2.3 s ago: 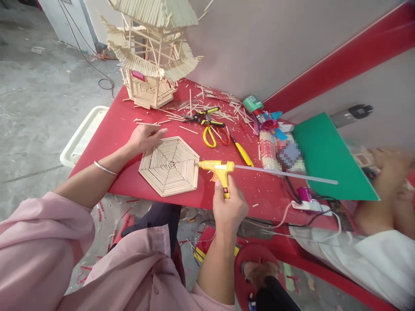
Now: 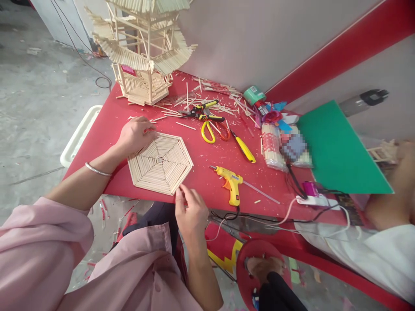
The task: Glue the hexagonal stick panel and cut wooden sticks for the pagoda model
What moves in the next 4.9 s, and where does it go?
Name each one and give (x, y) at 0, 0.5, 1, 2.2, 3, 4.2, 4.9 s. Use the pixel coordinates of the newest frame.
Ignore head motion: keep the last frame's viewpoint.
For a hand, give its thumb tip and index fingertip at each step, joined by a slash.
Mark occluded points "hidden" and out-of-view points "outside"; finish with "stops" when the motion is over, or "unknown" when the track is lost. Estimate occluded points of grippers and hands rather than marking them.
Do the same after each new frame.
right hand: (180, 190)/(179, 184) (168, 194)/(165, 185) (174, 185)/(177, 179) (174, 186)/(177, 180) (175, 186)/(176, 180) stops

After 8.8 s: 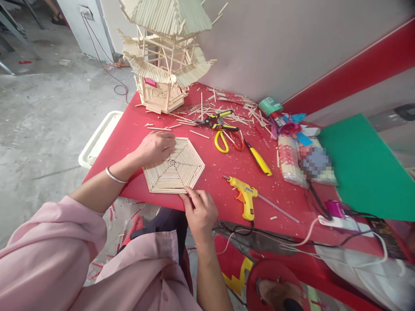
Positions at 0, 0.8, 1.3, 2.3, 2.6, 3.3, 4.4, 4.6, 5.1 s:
left hand: (172, 147)/(172, 151) (159, 131)/(163, 134) (157, 130)/(158, 132) (161, 135)/(163, 139) (163, 136)/(165, 139) (164, 137)/(166, 137) stops

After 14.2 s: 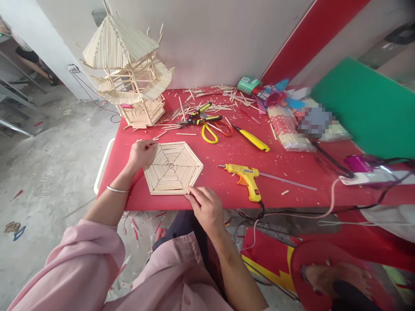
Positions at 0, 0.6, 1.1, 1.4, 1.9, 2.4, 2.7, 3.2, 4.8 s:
left hand: (155, 146)/(157, 145) (156, 148)/(158, 145) (157, 148)/(158, 148) (160, 149)/(158, 153) (166, 146)/(159, 154) (165, 145)/(161, 152) (164, 145)/(159, 153) (164, 145)/(165, 152) (158, 138)/(160, 146)
right hand: (189, 194)/(186, 188) (190, 193)/(187, 185) (194, 192)/(191, 185) (192, 185)/(202, 173) (203, 178)/(211, 170) (202, 179)/(210, 170) (199, 180)/(204, 172) (203, 179)/(200, 175) (192, 185)/(192, 184)

